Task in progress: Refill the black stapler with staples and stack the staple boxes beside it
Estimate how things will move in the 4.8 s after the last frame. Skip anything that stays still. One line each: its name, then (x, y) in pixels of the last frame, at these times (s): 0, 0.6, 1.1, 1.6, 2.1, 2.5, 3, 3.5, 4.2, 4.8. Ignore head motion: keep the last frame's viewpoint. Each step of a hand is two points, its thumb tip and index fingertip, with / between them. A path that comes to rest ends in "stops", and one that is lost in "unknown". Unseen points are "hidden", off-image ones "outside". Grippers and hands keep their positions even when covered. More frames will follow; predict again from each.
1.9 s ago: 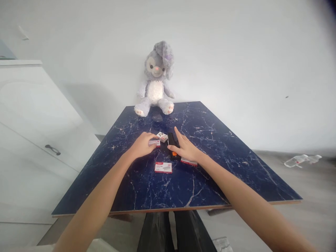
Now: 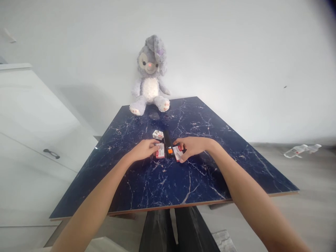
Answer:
black stapler: (168, 143) (168, 143) (167, 143) (169, 143) (169, 145) (169, 143) (169, 144) (170, 144) (221, 120) (221, 125)
red and white staple box: (178, 152) (165, 131) (160, 145) (161, 145) (162, 146) (162, 146) (162, 145) (163, 145) (212, 124) (213, 126)
red and white staple box: (160, 150) (160, 147) (161, 152) (162, 151) (163, 153) (163, 153) (163, 153) (164, 153) (213, 130) (214, 131)
red and white staple box: (160, 157) (160, 157) (160, 157) (160, 157) (160, 157) (160, 157) (164, 154) (166, 154) (195, 142) (213, 134)
small white patterned box: (158, 134) (158, 134) (158, 134) (158, 134) (159, 135) (157, 135) (161, 135) (161, 135) (209, 118) (206, 121)
left hand: (161, 146)/(161, 144) (159, 141)/(160, 139) (158, 139)/(155, 141) (165, 155)/(164, 133) (156, 137)/(159, 130) (152, 134)/(159, 135) (163, 158)/(159, 130) (165, 156)/(162, 133) (215, 136)/(214, 117) (161, 133)/(160, 126)
right hand: (181, 161)/(174, 147) (165, 138)/(165, 125) (169, 133)/(170, 136) (168, 135)/(172, 142) (168, 135)/(173, 142) (168, 135)/(173, 142) (168, 135)/(171, 141) (168, 136)/(171, 140) (219, 122)/(221, 123) (241, 120)/(238, 118)

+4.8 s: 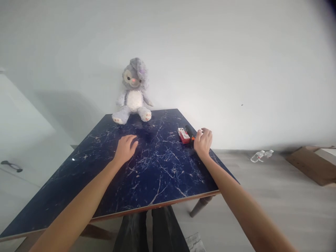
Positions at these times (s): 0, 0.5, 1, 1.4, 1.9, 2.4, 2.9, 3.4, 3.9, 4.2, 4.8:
black stapler: (190, 133) (190, 133) (190, 133) (190, 133) (190, 133) (190, 133) (190, 133) (190, 133) (190, 133) (176, 133) (150, 133)
red and white staple box: (184, 135) (184, 135) (184, 135) (184, 135) (184, 135) (184, 135) (184, 135) (184, 135) (184, 135) (171, 136) (145, 139)
red and white staple box: (185, 140) (185, 140) (185, 140) (185, 140) (185, 140) (185, 140) (185, 140) (185, 140) (185, 140) (173, 141) (146, 144)
red and white staple box: (186, 142) (186, 142) (186, 142) (186, 142) (186, 142) (186, 142) (186, 142) (186, 142) (186, 142) (173, 144) (147, 147)
small white patterned box: (181, 130) (181, 130) (181, 130) (181, 130) (181, 130) (181, 130) (181, 130) (181, 130) (181, 130) (180, 130) (144, 134)
left hand: (138, 142)/(138, 136) (135, 140)/(134, 136) (139, 142)/(135, 137) (139, 143)/(136, 138) (138, 143)/(134, 136) (140, 144)/(136, 140) (140, 145)/(137, 140) (139, 145)/(136, 140) (132, 140)/(134, 143) (124, 141)/(126, 146) (104, 141)/(109, 142)
right hand: (201, 131)/(201, 129) (145, 142)/(146, 133) (142, 143)/(146, 132) (143, 143)/(146, 136) (143, 141)/(150, 134) (143, 143)/(149, 137) (143, 145)/(147, 138) (143, 145)/(147, 138) (147, 142)/(147, 139) (176, 131)/(180, 124) (148, 136)/(152, 139)

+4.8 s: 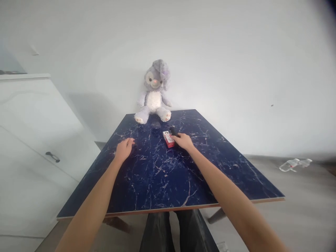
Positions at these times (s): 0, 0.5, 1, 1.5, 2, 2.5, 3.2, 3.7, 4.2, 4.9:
black stapler: (174, 133) (137, 142) (140, 146) stops
red and white staple box: (169, 139) (128, 144) (131, 142) (131, 141) (131, 141) (130, 141) (130, 141) (129, 142) (126, 142) (123, 136)
red and white staple box: (170, 144) (127, 149) hidden hidden hidden hidden hidden hidden hidden (128, 144)
red and white staple box: (170, 147) (128, 152) hidden hidden hidden hidden hidden hidden hidden (129, 148)
small white patterned box: (166, 134) (133, 137) stops
left hand: (132, 139)/(135, 140) (119, 138)/(124, 139) (126, 138)/(126, 135) (129, 139)/(125, 134) (131, 139)/(126, 134) (130, 140)/(127, 136) (130, 141)/(130, 139) (129, 141)/(130, 140) (129, 141)/(127, 142) (120, 140)/(121, 133)
right hand: (172, 136)/(175, 139) (141, 138)/(141, 131) (152, 140)/(148, 135) (158, 138)/(155, 135) (156, 145)/(154, 135) (155, 146)/(151, 139) (149, 148)/(149, 144) (154, 144)/(153, 144) (157, 147)/(150, 145) (158, 146)/(153, 142)

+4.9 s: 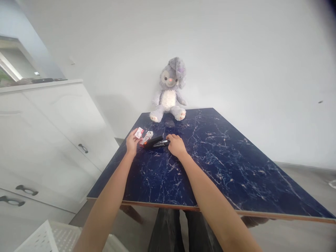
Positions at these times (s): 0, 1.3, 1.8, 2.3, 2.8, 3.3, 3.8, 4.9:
red and white staple box: (139, 133) (159, 136) (158, 136) (159, 134) (160, 136) (160, 137) (164, 148) (162, 150)
left hand: (137, 136)/(138, 130) (153, 137)/(155, 134) (153, 136)/(154, 133) (155, 138)/(155, 133) (156, 139)/(156, 134) (157, 139)/(157, 136) (152, 147)/(152, 138) (155, 146)/(153, 138)
right hand: (172, 143)/(167, 140) (168, 133)/(166, 132) (167, 133)/(166, 134) (167, 134)/(165, 133) (168, 133)/(166, 134) (173, 134)/(170, 134) (172, 141)/(172, 135) (164, 144)/(164, 135)

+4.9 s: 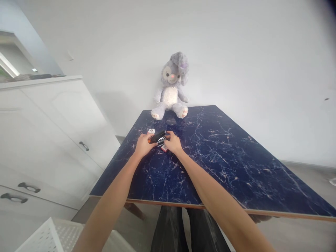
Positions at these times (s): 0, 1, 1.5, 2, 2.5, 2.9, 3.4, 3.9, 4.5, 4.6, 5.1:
black stapler: (158, 138) (160, 138) (159, 137) (159, 137) (159, 137) (159, 137) (159, 137) (178, 146) (187, 145) stops
red and white staple box: (164, 148) (167, 142) (169, 139) (166, 140) (163, 141) (175, 141) (174, 142) (187, 155) (194, 157) stops
red and white staple box: hidden (147, 136) (143, 133) (137, 133) (148, 136) (161, 140) (165, 147) (177, 158) (178, 160) stops
red and white staple box: hidden (149, 141) (149, 141) hidden hidden hidden hidden hidden (176, 142) stops
small white patterned box: (151, 132) (151, 132) (151, 132) (151, 132) (151, 132) (151, 132) (154, 131) (184, 139) stops
left hand: (157, 144)/(155, 135) (148, 137)/(149, 134) (145, 136)/(142, 132) (139, 134)/(134, 129) (149, 139)/(146, 135) (162, 143)/(159, 141) (155, 133)/(155, 132) (177, 139)/(181, 139) (176, 144)/(177, 140) (171, 141)/(173, 137) (171, 138)/(172, 135)
right hand: (167, 141)/(166, 132) (161, 148)/(168, 131) (165, 139)/(171, 128) (145, 137)/(146, 135) (159, 142)/(162, 142) (170, 141)/(173, 142) (175, 141)/(172, 140) (190, 158)/(186, 153) (191, 150)/(193, 149) (190, 149)/(193, 150) (192, 152)/(195, 152)

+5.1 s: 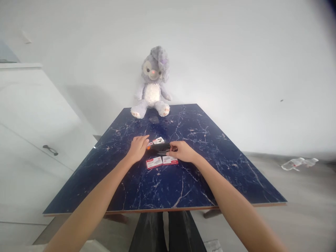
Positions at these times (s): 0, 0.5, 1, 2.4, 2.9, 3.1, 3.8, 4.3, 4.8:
black stapler: (160, 149) (163, 147) (164, 149) (168, 157) stops
red and white staple box: (170, 160) (170, 160) (170, 160) (169, 148) (163, 145) (160, 143) (162, 144) (161, 144) (161, 141)
left hand: (148, 140)/(151, 136) (150, 140)/(153, 136) (151, 141)/(155, 137) (160, 147)/(164, 142) (156, 144)/(159, 140) (153, 141)/(155, 138) (155, 142)/(158, 139) (154, 142)/(157, 139) (153, 140)/(155, 138)
right hand: (169, 154)/(172, 153) (172, 151)/(173, 150) (172, 151)/(174, 150) (174, 154)/(170, 142) (173, 150)/(171, 141) (175, 148)/(172, 142) (174, 149)/(173, 148) (174, 149)/(173, 148) (183, 134)/(184, 136)

